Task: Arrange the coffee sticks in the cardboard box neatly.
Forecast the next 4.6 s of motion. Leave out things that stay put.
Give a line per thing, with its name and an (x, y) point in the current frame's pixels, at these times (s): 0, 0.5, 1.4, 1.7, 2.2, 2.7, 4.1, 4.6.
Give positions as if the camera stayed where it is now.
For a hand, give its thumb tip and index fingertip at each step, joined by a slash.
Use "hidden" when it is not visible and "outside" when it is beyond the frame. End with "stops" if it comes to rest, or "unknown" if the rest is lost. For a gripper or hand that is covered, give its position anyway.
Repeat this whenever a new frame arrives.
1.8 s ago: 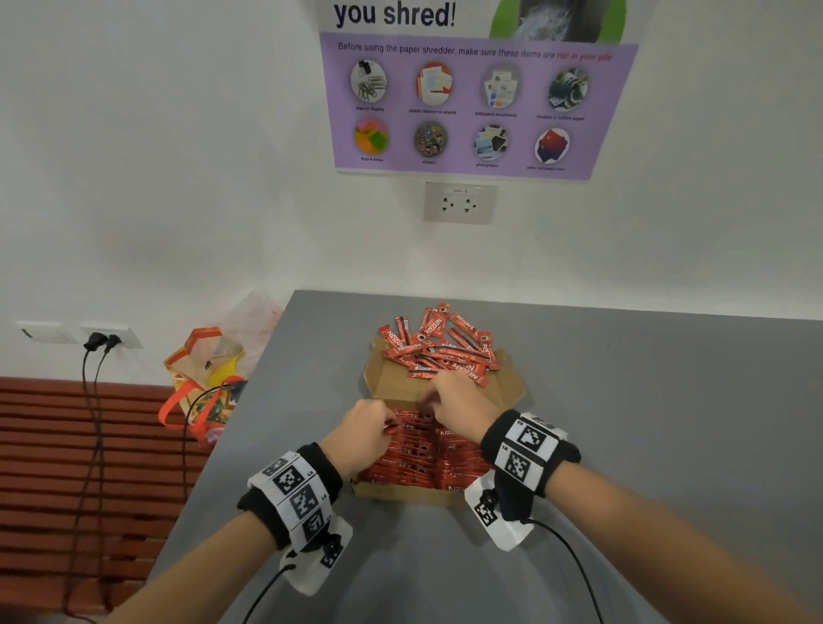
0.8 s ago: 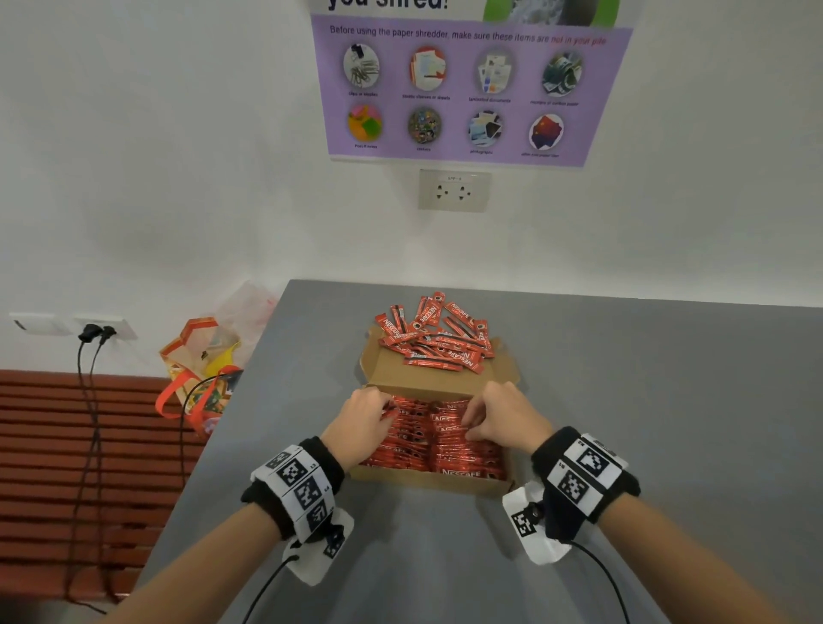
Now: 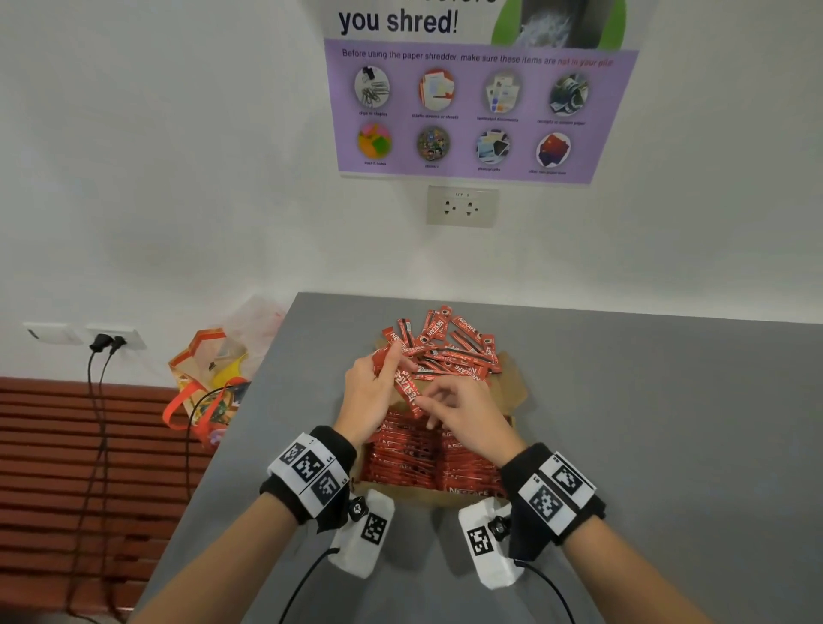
red coffee stick: (409, 390) (419, 377) (422, 400) (437, 387) (405, 403) (401, 405) hidden hidden
left hand: (399, 341)/(413, 372) (432, 370)/(422, 360) (416, 399)/(414, 398) (383, 390)/(399, 396) (390, 429)/(408, 431) (393, 424)/(411, 410) (393, 422)/(412, 404) (398, 429)/(411, 411)
right hand: (413, 397)/(418, 403) (417, 385)/(416, 383) (431, 396)/(428, 389) (450, 379)/(448, 374) (419, 397)/(420, 401) (423, 399)/(418, 403) (421, 401)/(412, 407) (429, 407)/(414, 410)

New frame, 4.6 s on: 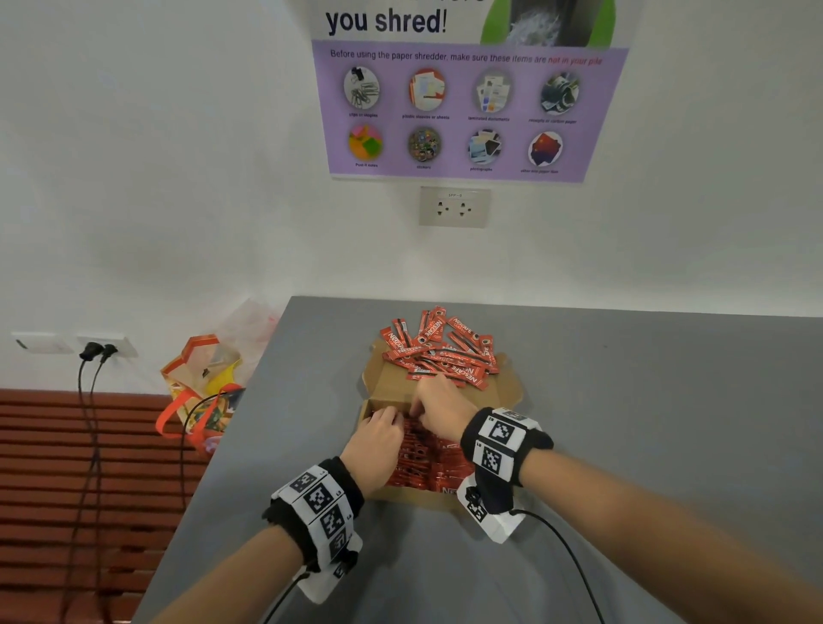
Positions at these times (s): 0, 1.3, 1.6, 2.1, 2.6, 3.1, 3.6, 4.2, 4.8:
left hand: (395, 434)/(407, 414) (374, 443)/(363, 397) (377, 435)/(377, 390) (424, 466)/(435, 459) (404, 443)/(410, 437) (397, 442)/(400, 449) (405, 440)/(408, 450) (403, 408)/(400, 413) (393, 363)/(415, 354)
right hand: (425, 410)/(411, 414) (437, 472)/(428, 442) (455, 444)/(445, 424) (449, 484)/(446, 480) (472, 492)/(469, 492) (473, 478)/(471, 477) (472, 443)/(465, 446) (466, 420)/(460, 414) (396, 421)/(401, 424)

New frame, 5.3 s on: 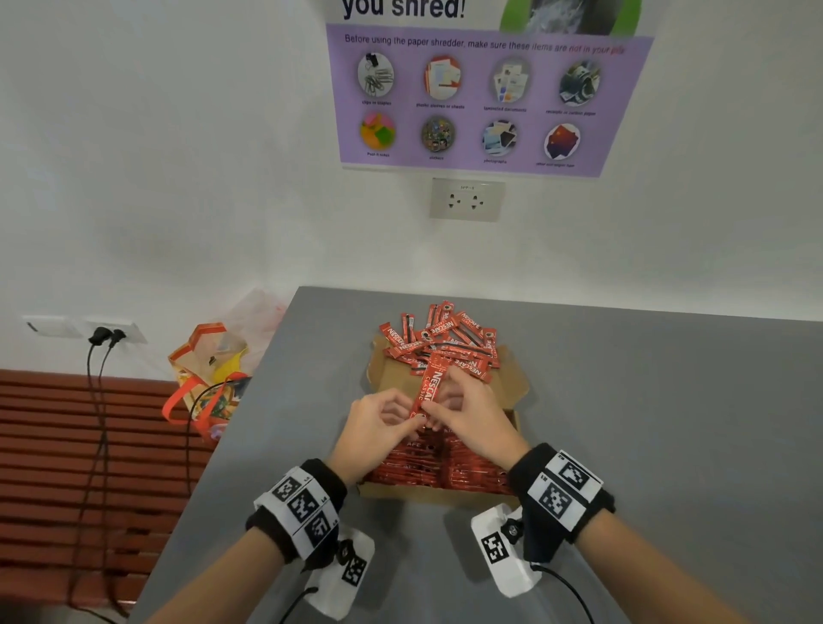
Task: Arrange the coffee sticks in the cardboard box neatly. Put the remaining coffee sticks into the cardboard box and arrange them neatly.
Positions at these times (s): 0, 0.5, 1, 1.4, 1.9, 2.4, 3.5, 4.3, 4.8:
red coffee stick: (430, 389) (413, 418) (395, 420) (391, 419) (390, 416) (398, 428) hidden hidden hidden
left hand: (427, 420)/(419, 415) (398, 446)/(409, 457) (399, 458)/(400, 481) (401, 462)/(401, 481) (403, 454)/(409, 451) (402, 451)/(408, 449) (395, 438)/(399, 448) (436, 458)/(418, 416) (419, 373)/(418, 315)
right hand: (420, 400)/(430, 392) (415, 423)/(413, 414) (410, 418)/(405, 422) (411, 421)/(409, 426) (410, 415)/(409, 423) (421, 426)/(418, 434) (440, 431)/(438, 433) (474, 449)/(462, 422) (450, 375)/(464, 319)

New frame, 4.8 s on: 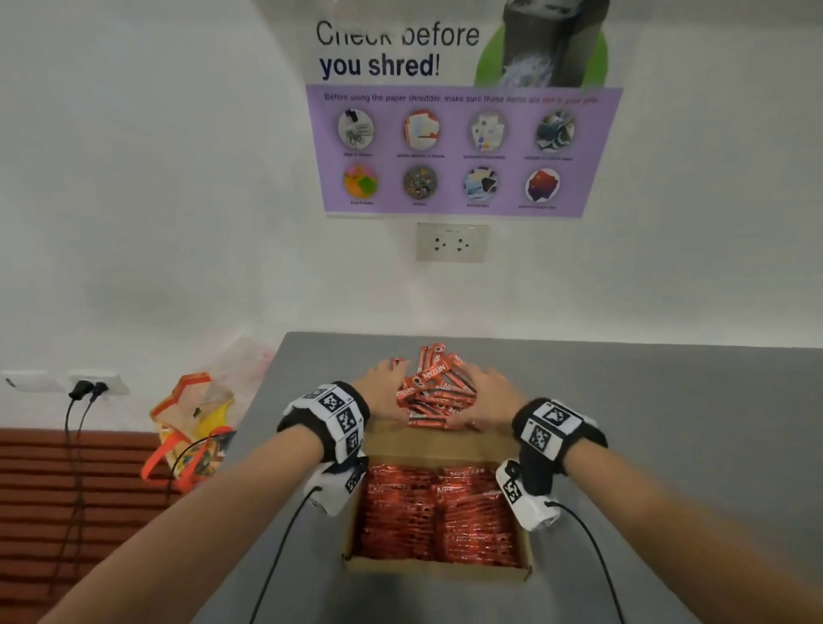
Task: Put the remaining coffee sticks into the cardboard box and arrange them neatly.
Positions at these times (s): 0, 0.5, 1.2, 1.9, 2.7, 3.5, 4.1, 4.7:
pile of red coffee sticks: (436, 387) (439, 375) (439, 379) (414, 389) stops
bunch of red coffee sticks: hidden hidden hidden (445, 359) (456, 461) (460, 450) (439, 442) (431, 446)
red coffee stick: hidden hidden hidden hidden (413, 475) (402, 438) (400, 477) (405, 481)
left hand: (410, 423)/(408, 360) (428, 380)/(409, 364) (431, 392)/(442, 357) (437, 381)/(433, 360) (405, 459)/(416, 448) (408, 437)/(404, 412) (369, 468)/(369, 429) (383, 476)/(393, 476)
right hand: (443, 424)/(456, 363) (442, 412)/(447, 357) (446, 386)/(440, 366) (443, 372)/(441, 355) (443, 480)/(434, 454) (433, 445)/(426, 441) (420, 465)/(436, 466) (418, 472)/(439, 464)

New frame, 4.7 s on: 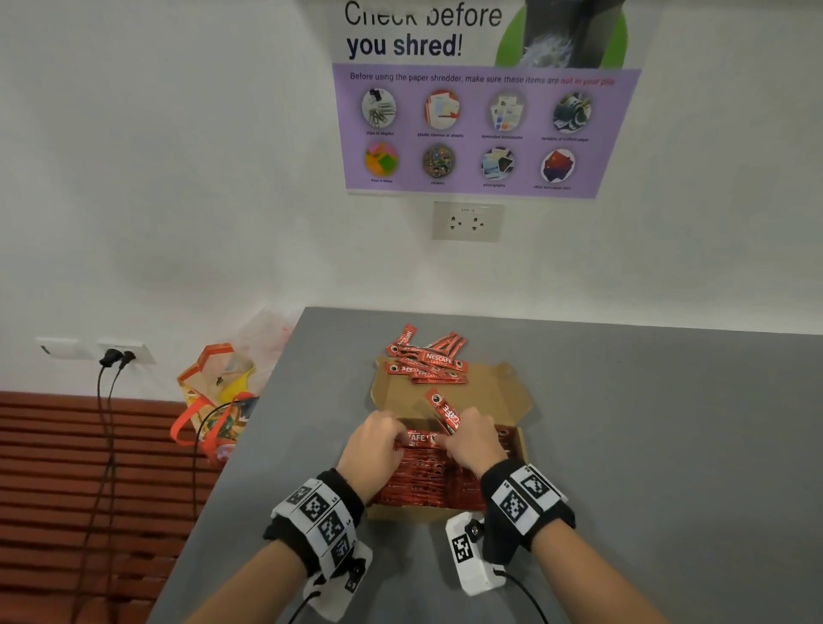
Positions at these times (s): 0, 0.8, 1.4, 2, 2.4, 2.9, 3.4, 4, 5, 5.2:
bunch of red coffee sticks: (444, 412) (429, 408) (470, 404) (469, 375) (466, 394) (440, 415) (435, 415) (439, 410) (460, 386) (442, 392)
red coffee stick: hidden hidden (424, 422) (432, 410) (422, 422) (415, 450) stops
left hand: (398, 437)/(408, 438) (428, 411)/(432, 401) (411, 413)/(413, 394) (416, 397)/(427, 393) (406, 408)/(413, 403) (407, 446)/(409, 435) (402, 445)/(405, 439) (401, 399)/(409, 391) (413, 393)/(411, 384) (427, 400)/(444, 407)
right hand: (431, 435)/(451, 429) (405, 441)/(418, 431) (441, 427)/(452, 425) (442, 382)/(442, 382) (446, 414)/(449, 417) (430, 438)/(442, 434) (426, 442)/(439, 430) (430, 432)/(436, 433) (433, 390)/(435, 382) (419, 396)/(421, 407)

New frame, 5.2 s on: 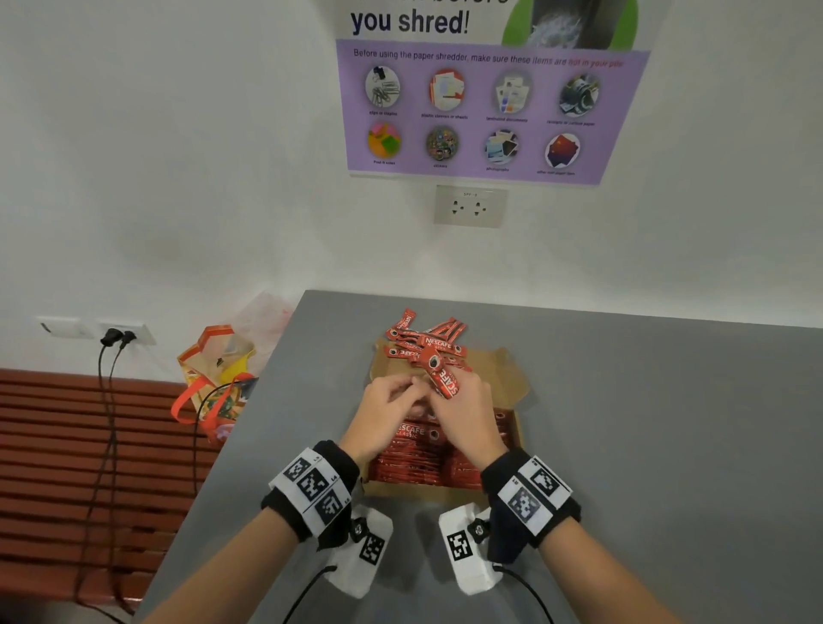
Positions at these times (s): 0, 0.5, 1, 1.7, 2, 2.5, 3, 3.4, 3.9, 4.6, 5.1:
bunch of red coffee sticks: (440, 373) (467, 377) (446, 385) (418, 416) (415, 409) (411, 395) (460, 384) (440, 420) (447, 428) (440, 419) (500, 390)
red coffee stick: (422, 379) (424, 391) (415, 397) (408, 441) stops
red coffee stick: hidden hidden hidden hidden hidden hidden (408, 392) (410, 446) (421, 458) (408, 455) (407, 458)
left hand: (425, 381)/(442, 388) (404, 389)/(411, 385) (411, 386)/(410, 367) (402, 437)/(399, 432) (396, 423)/(397, 422) (406, 397)/(415, 399) (389, 389)/(392, 377) (394, 441)/(392, 436) (387, 431)/(386, 400) (411, 448)/(410, 435) (372, 410)/(367, 379)
right hand: (417, 377)/(419, 387) (442, 386)/(445, 386) (422, 396)/(421, 394) (414, 435)/(419, 435) (412, 428)/(417, 426) (394, 419)/(408, 404) (435, 389)/(443, 407) (430, 441)/(441, 449) (441, 449)/(448, 454) (432, 446)/(441, 433) (497, 403)/(503, 401)

